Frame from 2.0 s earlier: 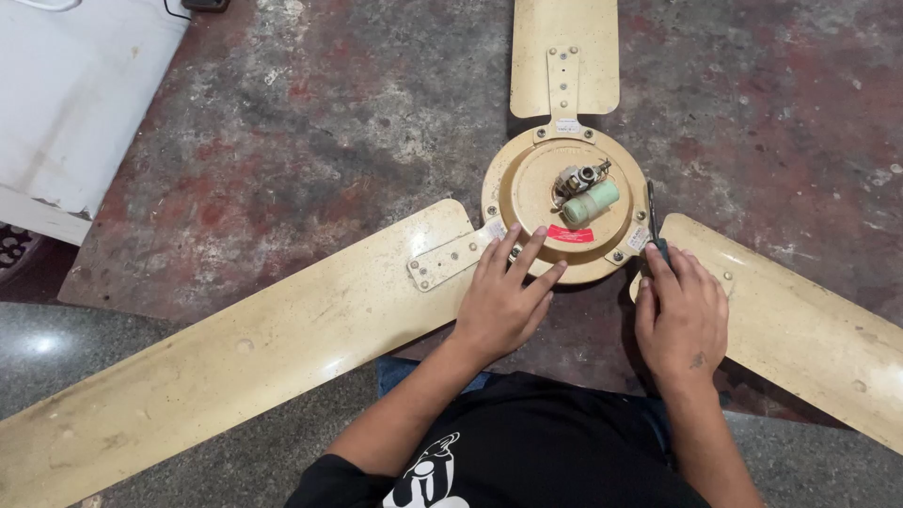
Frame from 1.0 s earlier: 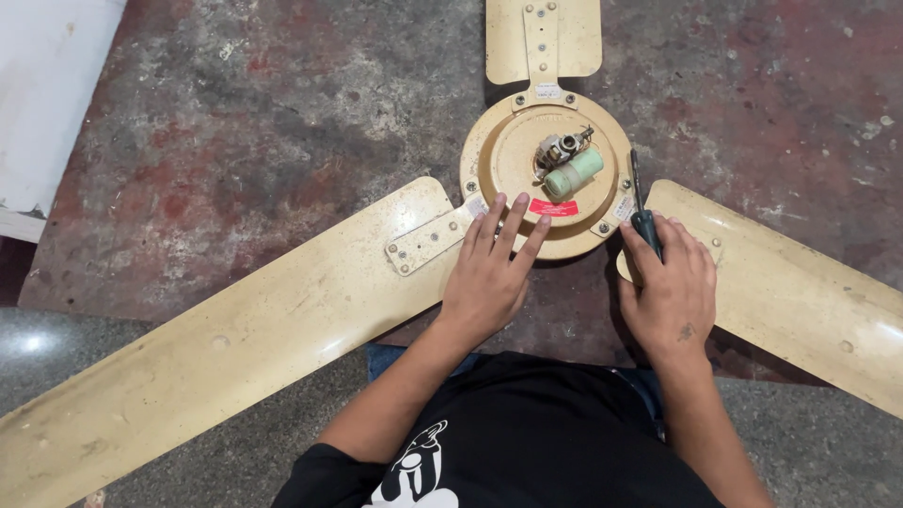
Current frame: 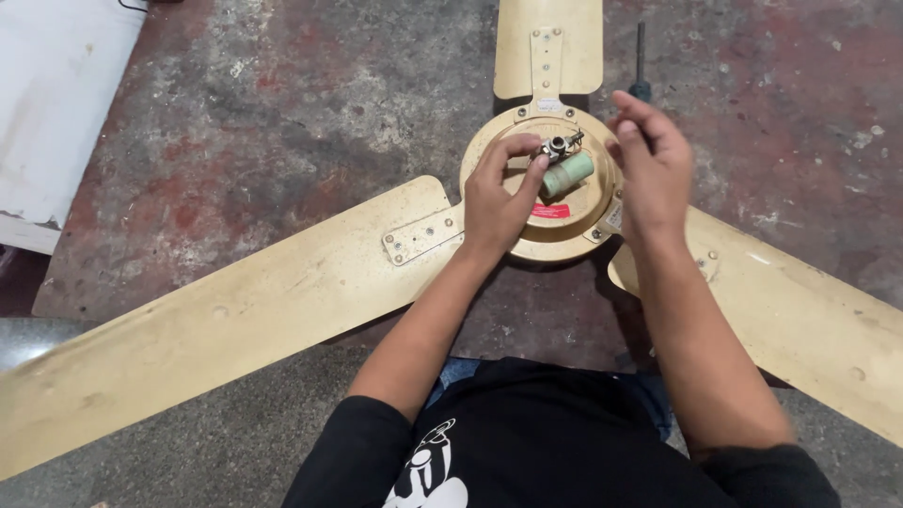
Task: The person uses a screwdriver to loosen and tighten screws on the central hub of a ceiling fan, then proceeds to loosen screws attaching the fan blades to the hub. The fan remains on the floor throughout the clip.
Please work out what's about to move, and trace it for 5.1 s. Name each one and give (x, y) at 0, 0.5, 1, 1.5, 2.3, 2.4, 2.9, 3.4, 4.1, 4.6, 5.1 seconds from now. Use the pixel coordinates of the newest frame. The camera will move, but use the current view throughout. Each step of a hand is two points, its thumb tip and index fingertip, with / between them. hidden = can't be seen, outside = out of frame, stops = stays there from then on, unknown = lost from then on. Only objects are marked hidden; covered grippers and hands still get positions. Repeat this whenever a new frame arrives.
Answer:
dark-handled screwdriver: (641, 85) (594, 111) (591, 115) (597, 112) (590, 112) (591, 111) (595, 110) (595, 110) (593, 114) stops
left hand: (544, 156)/(539, 140) (548, 163)/(539, 148) (549, 163)/(544, 142) (548, 166)/(544, 146) (548, 161)/(547, 139) (546, 154)/(548, 140) (552, 138)/(550, 148) (548, 142)/(546, 154) (542, 147)/(541, 154) (553, 148)/(545, 154) (559, 165)/(559, 145)
right hand: (627, 120)/(617, 98) (582, 142)/(580, 141) (585, 145)/(577, 149) (579, 155)/(580, 132) (574, 154)/(576, 147) (574, 154)/(575, 147) (577, 152)/(579, 145) (577, 152)/(578, 146) (575, 155)/(576, 148) (579, 163)/(579, 151) (581, 160)/(581, 156)

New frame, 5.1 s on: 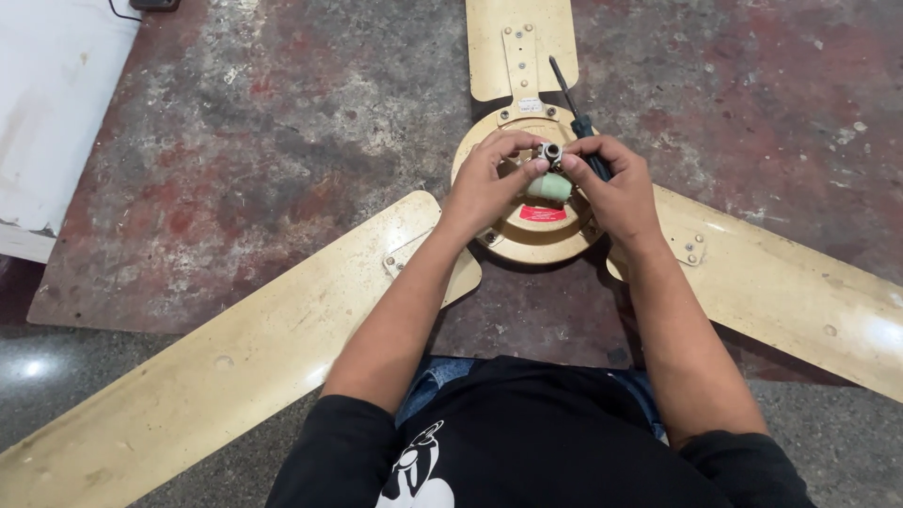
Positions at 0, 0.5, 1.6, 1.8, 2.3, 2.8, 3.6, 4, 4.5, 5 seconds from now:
dark-handled screwdriver: (577, 119) (584, 113) (570, 116) (574, 117) (576, 116) (611, 112) (624, 146) (625, 122) (633, 212) (543, 282)
right hand: (566, 159)/(566, 155) (565, 169)/(570, 153) (557, 167)/(561, 149) (561, 160)/(564, 153) (563, 163)/(565, 156) (613, 140)/(624, 112) (632, 170)/(619, 160) (624, 148)/(630, 129) (647, 242)/(656, 220) (563, 302)/(559, 287)

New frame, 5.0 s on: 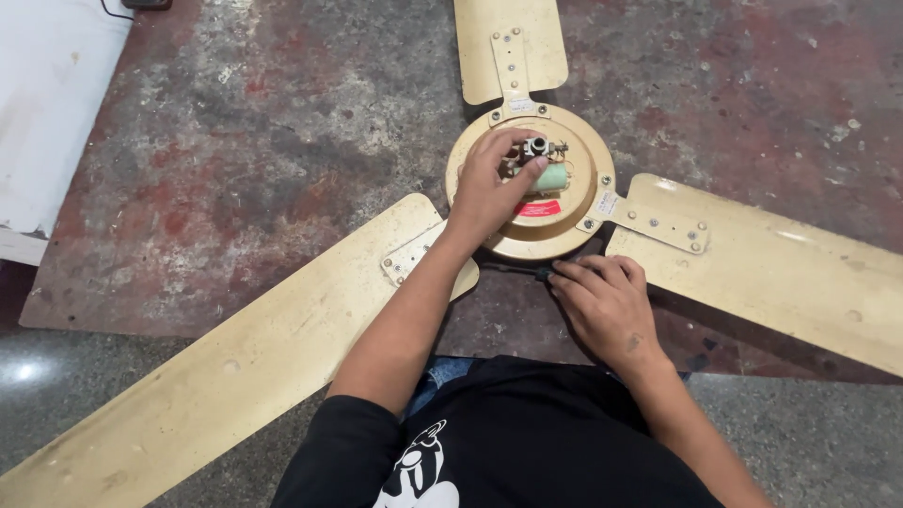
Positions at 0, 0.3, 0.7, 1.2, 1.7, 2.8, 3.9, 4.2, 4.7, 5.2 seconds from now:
right hand: (560, 293)/(556, 278) (567, 158)/(564, 139) (570, 159)/(565, 150) (571, 160)/(565, 149) (560, 161)/(557, 146) (562, 149)/(557, 147) (558, 160)/(557, 145) (562, 150)/(557, 146) (568, 164)/(566, 139) (561, 162)/(564, 150)

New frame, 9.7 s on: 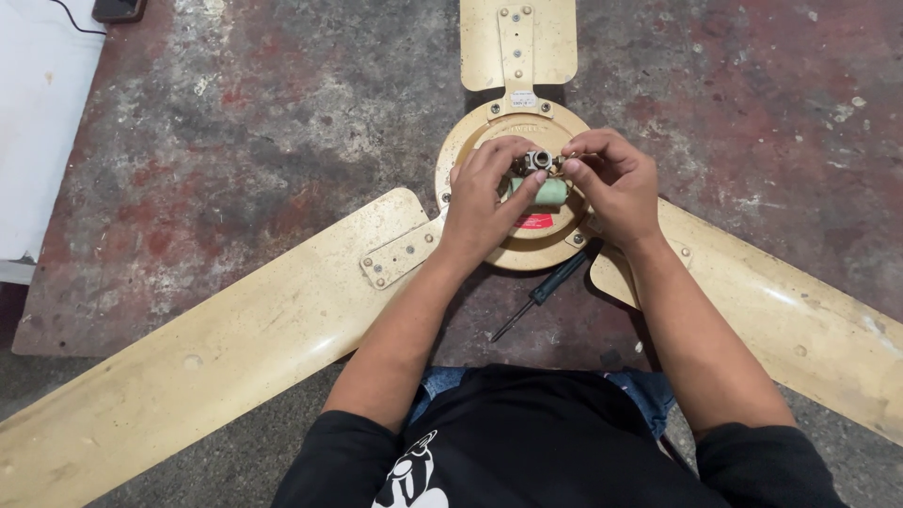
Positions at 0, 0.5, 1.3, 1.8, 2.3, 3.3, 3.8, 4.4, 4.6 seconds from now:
right hand: (569, 163)/(569, 151) (575, 163)/(568, 147) (565, 164)/(565, 154) (568, 161)/(559, 150) (567, 161)/(561, 151) (556, 167)/(568, 126) (565, 172)/(574, 133) stops

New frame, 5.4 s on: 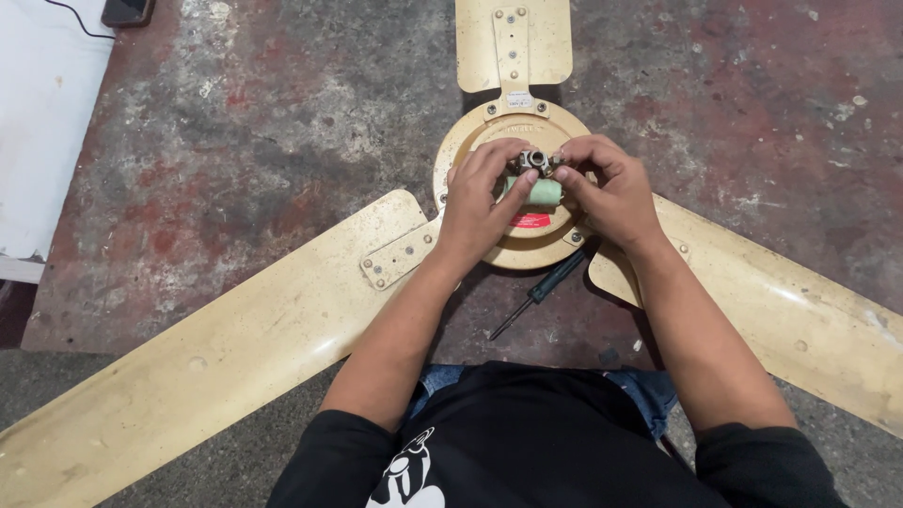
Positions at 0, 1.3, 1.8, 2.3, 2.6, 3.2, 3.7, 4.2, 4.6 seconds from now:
right hand: (562, 173)/(561, 166) (565, 173)/(558, 160) (574, 165)/(582, 143) (553, 175)/(552, 151) (554, 172)/(556, 151) (561, 169)/(559, 151) (568, 169)/(572, 145) (565, 171)/(562, 158) (554, 189)/(560, 172)

